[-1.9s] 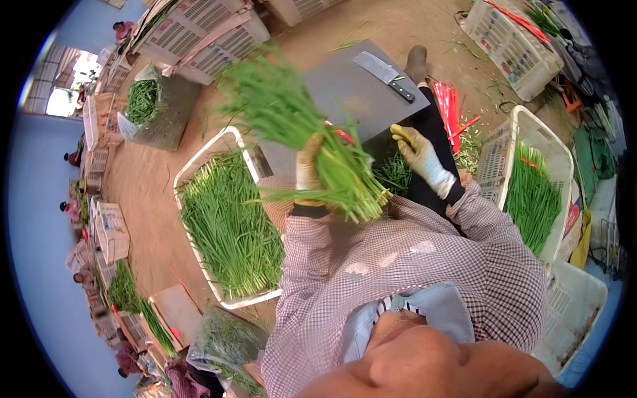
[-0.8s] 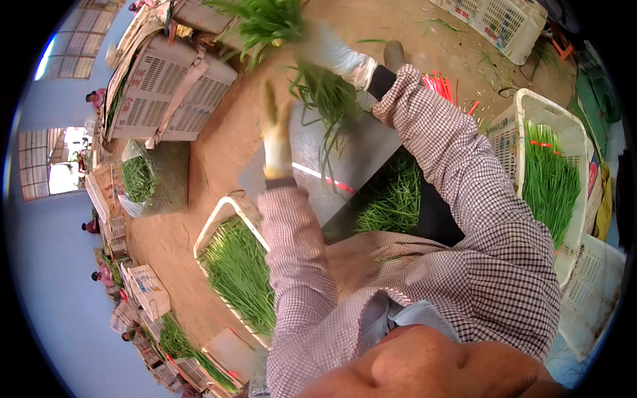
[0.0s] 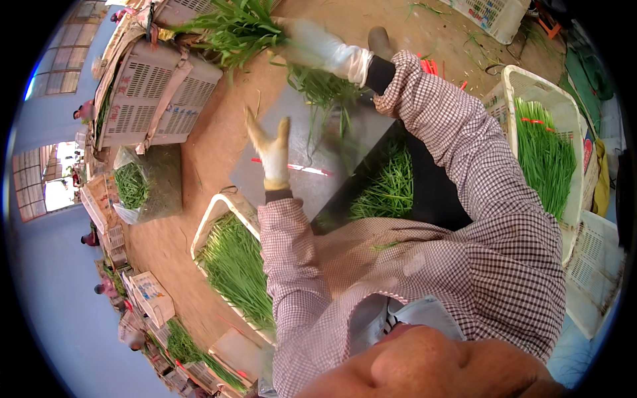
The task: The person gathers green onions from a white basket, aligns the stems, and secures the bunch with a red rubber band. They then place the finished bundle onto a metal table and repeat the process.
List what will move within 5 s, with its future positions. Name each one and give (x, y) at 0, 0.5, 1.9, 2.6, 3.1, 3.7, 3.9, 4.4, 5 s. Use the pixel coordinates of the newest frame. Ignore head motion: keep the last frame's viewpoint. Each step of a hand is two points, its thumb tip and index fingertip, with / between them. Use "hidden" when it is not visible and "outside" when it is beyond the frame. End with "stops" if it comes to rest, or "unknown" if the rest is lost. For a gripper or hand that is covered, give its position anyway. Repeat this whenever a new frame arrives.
bunch of green onions: (284, 52) (266, 156) (285, 266) (290, 276) (294, 271) (294, 267) (299, 263) (300, 271) (299, 269)
left hand: (286, 124)/(248, 112) (251, 139)/(246, 125) (246, 292)/(242, 288) (255, 291)/(251, 285) (258, 295)/(263, 293) (259, 299)/(261, 296) (259, 296)/(261, 292) (267, 295)/(268, 293) (261, 294)/(267, 292)
right hand: (262, 53)/(256, 44) (312, 176)/(263, 105) (382, 198)/(374, 200) (325, 248)/(316, 245) (367, 201)/(371, 214) (341, 197)/(333, 194) (325, 243)/(309, 229) (331, 229)/(316, 213) (345, 199)/(336, 206)

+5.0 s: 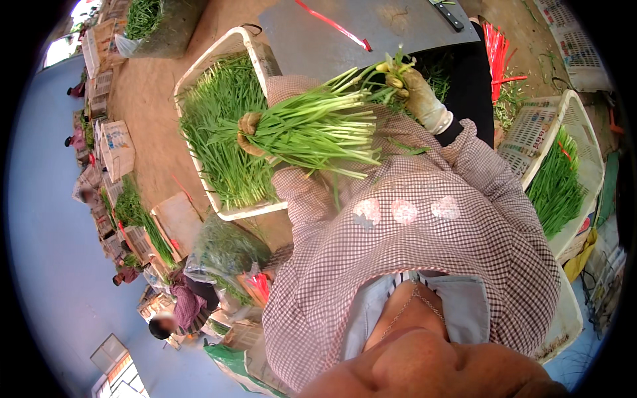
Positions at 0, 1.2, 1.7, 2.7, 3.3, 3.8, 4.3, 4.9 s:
bunch of green onions: (294, 125) (287, 137) (290, 136) (289, 130) (291, 126) (291, 120) (306, 125) (284, 118)
left hand: (237, 134)/(245, 136) (232, 145)/(235, 142) (237, 146)/(241, 144) (251, 125)/(253, 122) (241, 129)/(245, 117) (235, 126)/(237, 116) (244, 128)/(253, 115) (231, 133)/(235, 124)
right hand: (392, 69)/(376, 73) (347, 101)/(337, 103) (393, 60)/(379, 69) (354, 90)/(346, 97) (384, 93)/(370, 100) (344, 120)/(330, 111) (366, 91)/(360, 98) (392, 81)/(383, 80)

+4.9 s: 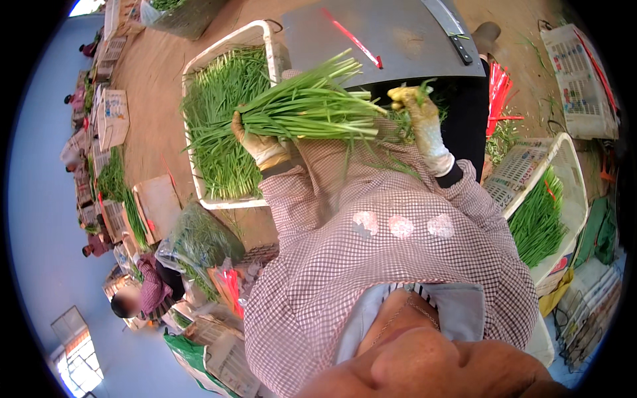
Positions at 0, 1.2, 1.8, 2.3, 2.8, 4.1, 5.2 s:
right hand: (402, 94)/(394, 92) (350, 113)/(341, 106) (436, 100)/(417, 89) (381, 80)/(384, 71) (394, 60)/(386, 57) (377, 76)/(374, 71) (350, 112)/(343, 99)

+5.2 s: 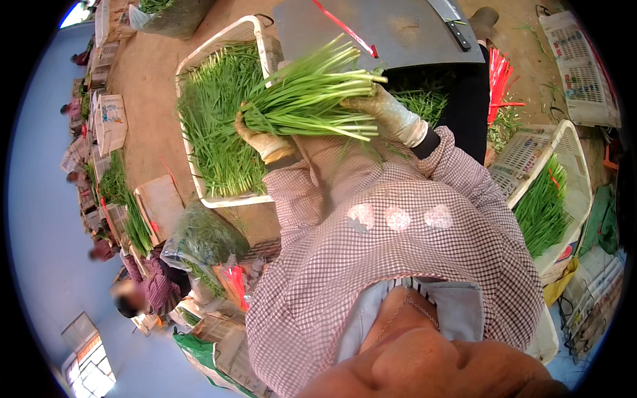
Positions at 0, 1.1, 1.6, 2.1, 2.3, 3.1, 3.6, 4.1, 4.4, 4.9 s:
bunch of green onions: (294, 99) (288, 94) (282, 95) (286, 96) (288, 90) stops
right hand: (344, 107)/(337, 93) (364, 115)/(355, 115) (355, 100)/(340, 106) (426, 82)/(411, 84) (388, 111)/(376, 113) (424, 123)/(418, 110) (304, 96)/(309, 98) (403, 101)/(390, 92) (353, 99)/(347, 85) (346, 95)/(342, 75)

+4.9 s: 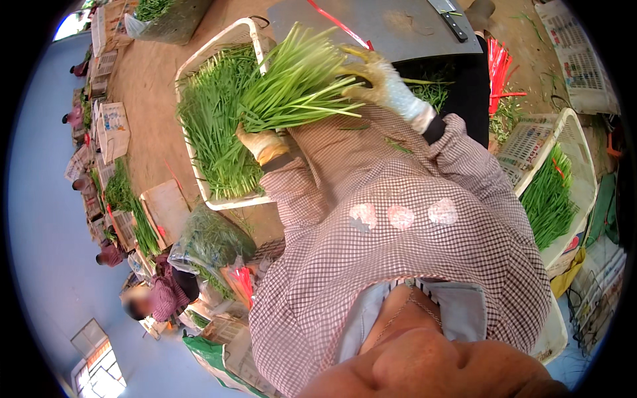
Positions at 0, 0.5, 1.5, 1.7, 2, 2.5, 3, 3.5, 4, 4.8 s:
bunch of green onions: (284, 88) (284, 89) (289, 86) (281, 90) (284, 89) (284, 96) (287, 96) (285, 98) (286, 101) (295, 108)
right hand: (345, 90)/(339, 71) (409, 100)/(411, 99) (329, 83)/(322, 71) (325, 97)/(314, 83) (330, 85)/(327, 73) (330, 79)/(332, 73) (373, 51)/(362, 54) (362, 29)/(353, 33) (356, 73)/(350, 66) (368, 85)/(364, 75)

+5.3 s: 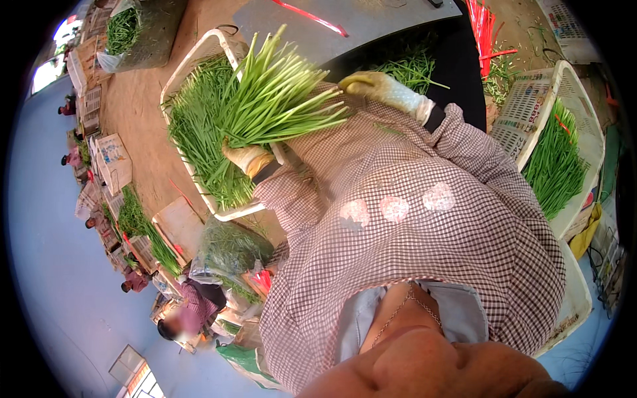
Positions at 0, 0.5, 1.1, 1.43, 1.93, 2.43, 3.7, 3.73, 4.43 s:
bunch of green onions: (267, 99) (267, 99) (265, 103) (263, 102) (264, 109) (252, 88) outside outside outside
left hand: (225, 135)/(229, 125) (236, 134)/(235, 130) (223, 142)/(228, 127) (225, 140)/(226, 131) (204, 131)/(203, 122) (177, 85)/(181, 72) outside outside (391, 48)/(404, 48)
right hand: (349, 93)/(344, 87) (382, 80)/(385, 76) (308, 73)/(302, 72) (318, 82)/(312, 51) (348, 14)/outside (333, 79)/(301, 81) (391, 27)/(394, 19) (394, 28)/(398, 21) (418, 37)/(422, 41)

